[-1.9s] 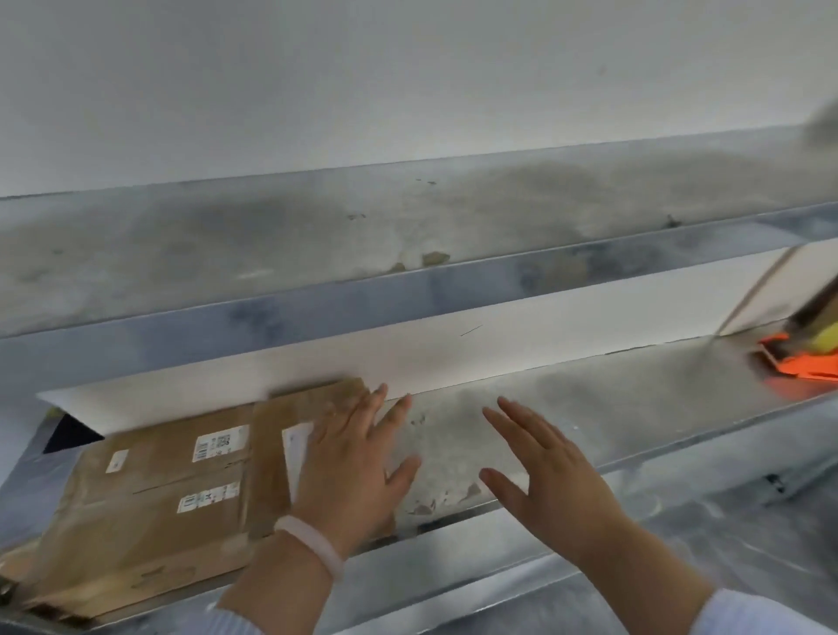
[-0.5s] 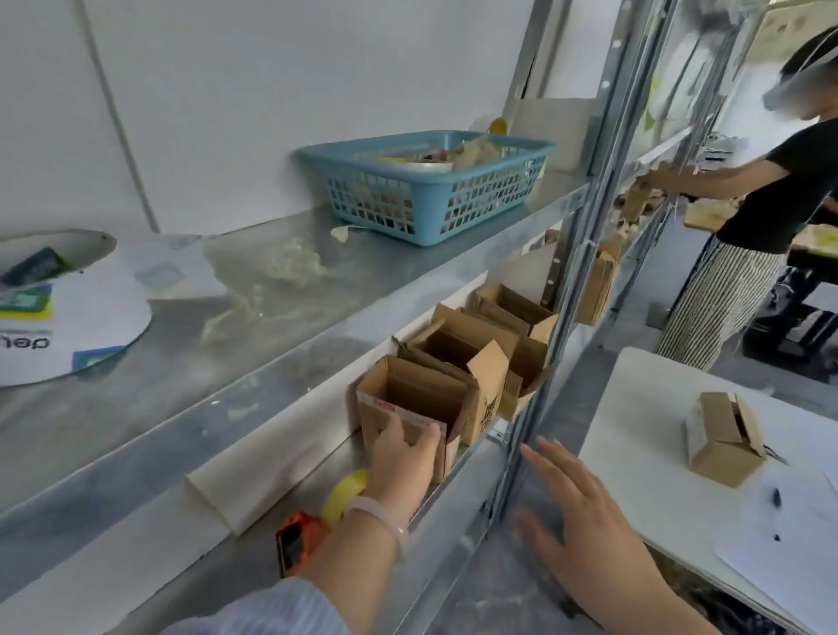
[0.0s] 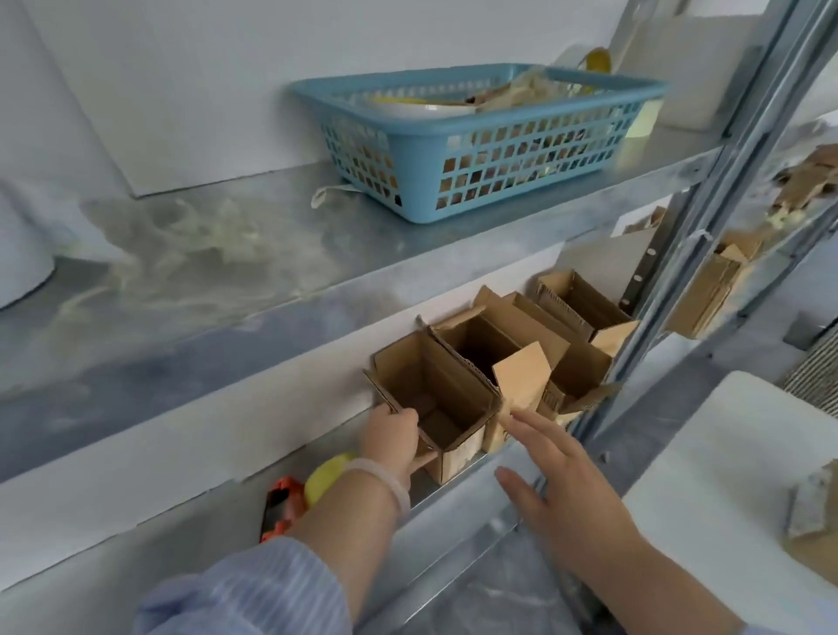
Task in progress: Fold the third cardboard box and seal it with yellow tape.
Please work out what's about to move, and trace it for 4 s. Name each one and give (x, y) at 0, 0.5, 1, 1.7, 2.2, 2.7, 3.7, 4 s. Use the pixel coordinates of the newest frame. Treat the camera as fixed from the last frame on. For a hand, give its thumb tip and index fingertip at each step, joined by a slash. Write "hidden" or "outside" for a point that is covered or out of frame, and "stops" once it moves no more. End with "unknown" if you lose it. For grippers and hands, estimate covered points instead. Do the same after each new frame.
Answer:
small cardboard box with red-printed white tape: (432, 403) (340, 431) outside outside outside outside (104, 617) (129, 599)
orange tape dispenser with yellowish tape: (299, 498) (299, 498) (299, 498) (299, 498) (299, 498) (299, 498) (328, 508) (332, 508)
left hand: (414, 419)/(410, 406) (311, 467)/(310, 426) outside/(19, 631) outside outside/(31, 626) outside/(92, 631) (84, 622)/(82, 595) (84, 620)/(83, 592)
right hand: (495, 470)/(492, 404) (434, 470)/(424, 401) (189, 605)/(200, 517) (147, 570)/(154, 543) (128, 586)/(166, 492) (183, 593)/(197, 563) (344, 529)/(336, 436) (348, 521)/(353, 470)

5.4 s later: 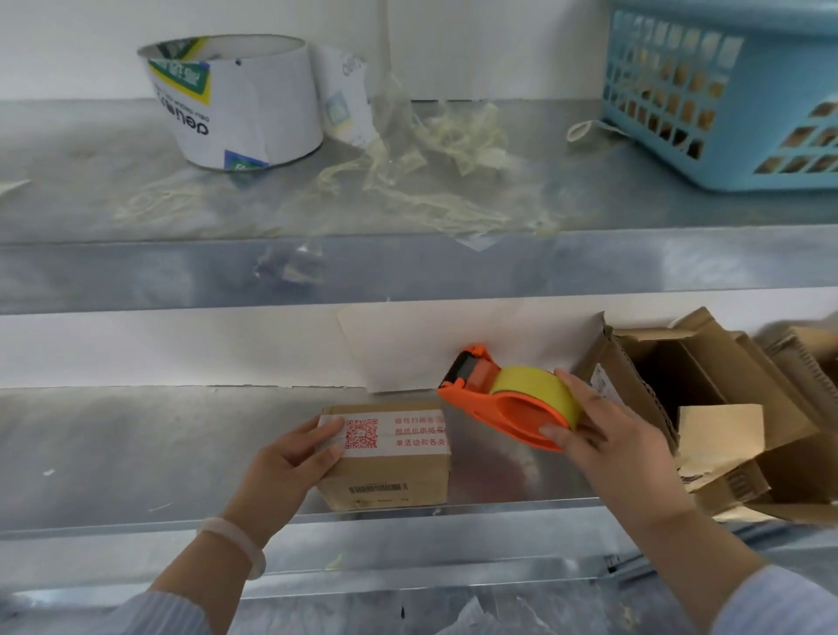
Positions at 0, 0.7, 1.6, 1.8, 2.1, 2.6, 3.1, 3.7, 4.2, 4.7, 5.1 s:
small cardboard box with red-printed white tape: (385, 454) (441, 467) stops
orange tape dispenser with yellowish tape: (511, 399) (476, 407) (470, 401) (474, 397) (473, 400) (481, 396) (493, 398) (492, 394) (470, 391) (459, 422) (456, 418)
left hand: (341, 443)/(349, 423) (368, 395)/(366, 376) (406, 372)/(394, 384) (395, 372)/(392, 389) (383, 380)/(379, 390) (378, 387)/(379, 394) (393, 399)/(391, 366) (348, 395)/(374, 339) (463, 458)/(467, 405) (484, 458)/(469, 424) (491, 444)/(477, 406)
right hand: (542, 429)/(555, 367) (532, 428)/(527, 363) (521, 431)/(516, 354) (525, 423)/(522, 348) (528, 427)/(520, 355) (534, 421)/(534, 346) (556, 429)/(547, 345) (563, 423)/(551, 340) (529, 403)/(513, 341) (540, 426)/(476, 406) (521, 401)/(462, 393)

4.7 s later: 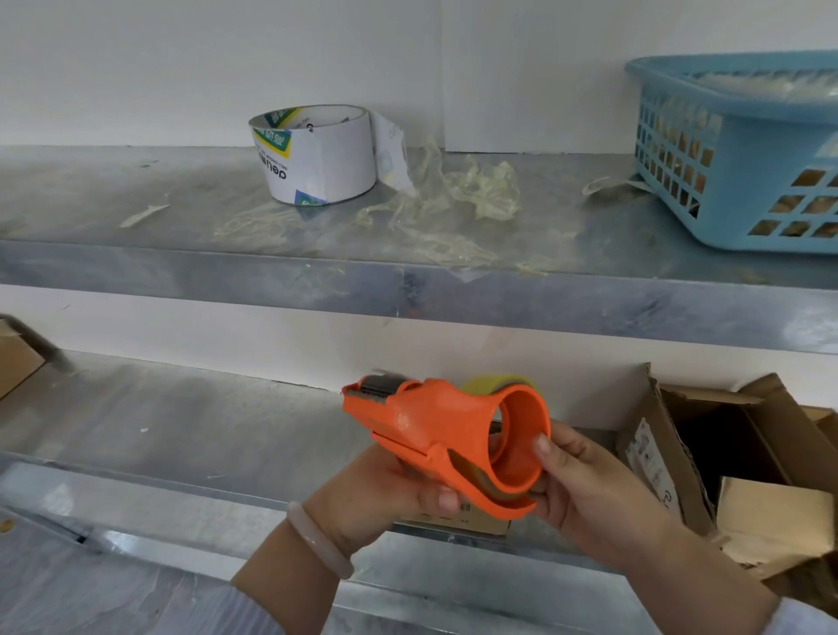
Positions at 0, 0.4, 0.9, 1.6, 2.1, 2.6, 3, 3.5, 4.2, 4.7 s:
small cardboard box with red-printed white tape: (465, 520) (465, 520) (465, 520) (447, 477) (447, 474) (456, 487) stops
orange tape dispenser with yellowish tape: (452, 436) (446, 427) (445, 429) (516, 404) (465, 403) (444, 422) (442, 427) (445, 430) (466, 415) (537, 426)
left hand: (478, 478)/(478, 448) (482, 464)/(483, 430) (505, 466)/(498, 425) (421, 449)/(406, 395) (418, 440)/(420, 431) (372, 387)/(401, 401) (397, 381)/(399, 397) (357, 391)/(363, 401) (357, 405)/(365, 407) (399, 417)/(409, 422)
right hand: (533, 456)/(488, 432) (519, 429)/(476, 417) (482, 495)/(483, 402) (543, 440)/(535, 363) (495, 405)/(484, 370) (458, 421)/(461, 395) (464, 437)/(461, 402) (461, 434)/(452, 402) (488, 408)/(471, 378) (555, 424)/(539, 390)

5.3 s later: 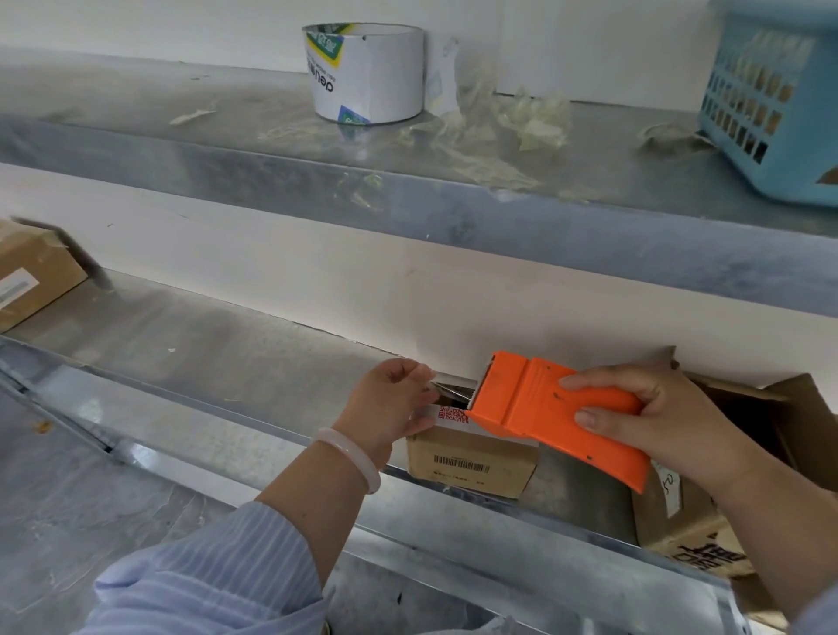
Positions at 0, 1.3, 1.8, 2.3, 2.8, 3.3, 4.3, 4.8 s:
small cardboard box with red-printed white tape: (471, 448) (469, 476) (467, 479) (465, 478) (464, 481) (467, 481) (443, 449) (422, 443)
orange tape dispenser with yellowish tape: (558, 415) (531, 449) (520, 452) (519, 453) (517, 453) (517, 446) (534, 432) (509, 423)
left hand: (427, 366)/(433, 374) (424, 376)/(430, 389) (422, 378)/(427, 389) (417, 384)/(423, 396) (436, 401)/(432, 412) (448, 388)/(458, 381) (441, 391)/(450, 363) (424, 426)/(432, 380)
right hand: (578, 420)/(563, 380) (527, 432)/(520, 402) (513, 441)/(514, 412) (510, 442)/(513, 409) (507, 439)/(509, 413) (506, 431)/(507, 406) (530, 424)/(519, 394) (512, 417)/(498, 393)

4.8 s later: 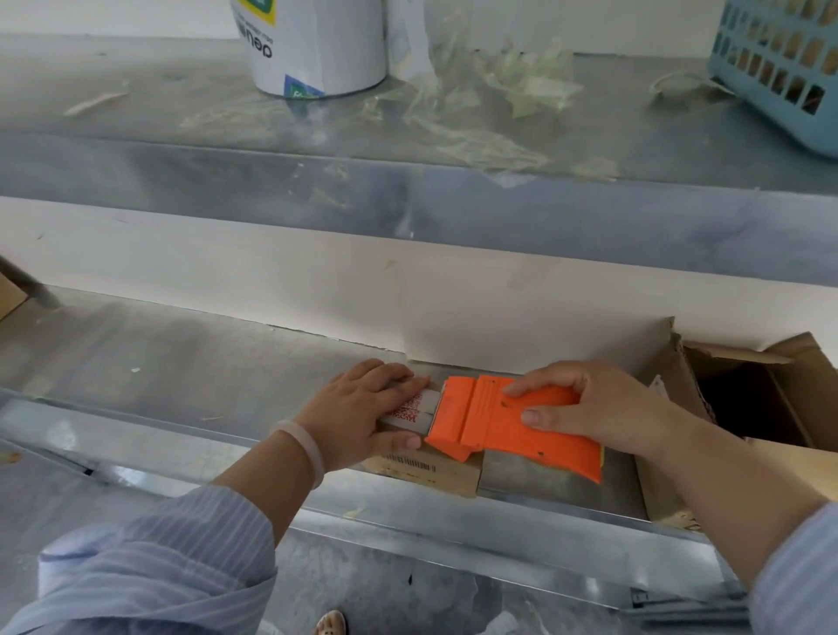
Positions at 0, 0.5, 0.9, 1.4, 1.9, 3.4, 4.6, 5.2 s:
small cardboard box with red-printed white tape: (422, 445) (426, 436) (425, 435) (391, 413) (393, 413) (385, 406) (359, 400) (355, 400)
orange tape dispenser with yellowish tape: (516, 424) (587, 440) (580, 459) (519, 452) (567, 473) (553, 404) (512, 424) (512, 424)
left hand: (422, 431)/(425, 376) (421, 428)/(425, 378) (418, 429)/(424, 374) (449, 388)/(446, 348) (443, 386)/(446, 346) (436, 375)/(431, 343) (365, 370)/(364, 336) (339, 363)/(324, 336)
right hand: (519, 417)/(500, 392) (595, 437)/(569, 400) (567, 457)/(554, 428) (508, 454)/(502, 427) (571, 479)/(554, 438) (558, 442)/(532, 417) (429, 418)/(443, 378) (404, 373)/(397, 389)

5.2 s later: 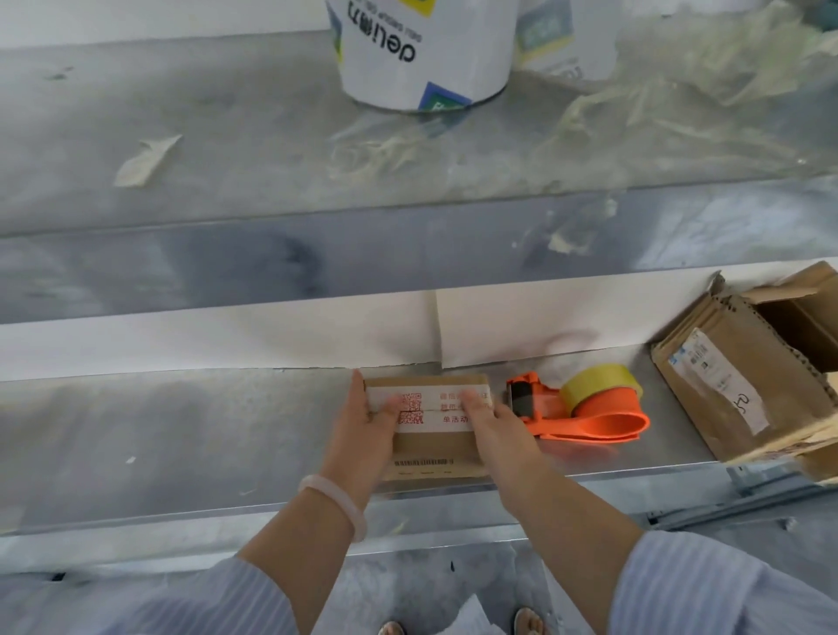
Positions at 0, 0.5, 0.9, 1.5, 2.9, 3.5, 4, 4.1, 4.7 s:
small cardboard box with red-printed white tape: (427, 428) (421, 433) (409, 445) (393, 449) (570, 417) (597, 426) stops
orange tape dispenser with yellowish tape: (580, 406) (580, 406) (580, 406) (580, 406) (586, 420) (637, 406) (645, 392) (653, 389) (665, 408)
left hand: (396, 392)/(361, 365) (402, 392)/(387, 374) (409, 438)/(419, 399) (397, 452)/(404, 404) (540, 456)/(511, 412) (619, 400)/(630, 412) (608, 389)/(626, 391) (612, 383)/(628, 389) (619, 370)/(617, 375)
right hand: (471, 385)/(460, 402) (450, 387)/(457, 403) (445, 427)/(444, 388) (435, 445)/(458, 376) (629, 452)/(624, 392) (658, 480)/(647, 432) (704, 390)/(648, 401) (726, 387)/(660, 393) (785, 466)/(662, 375)

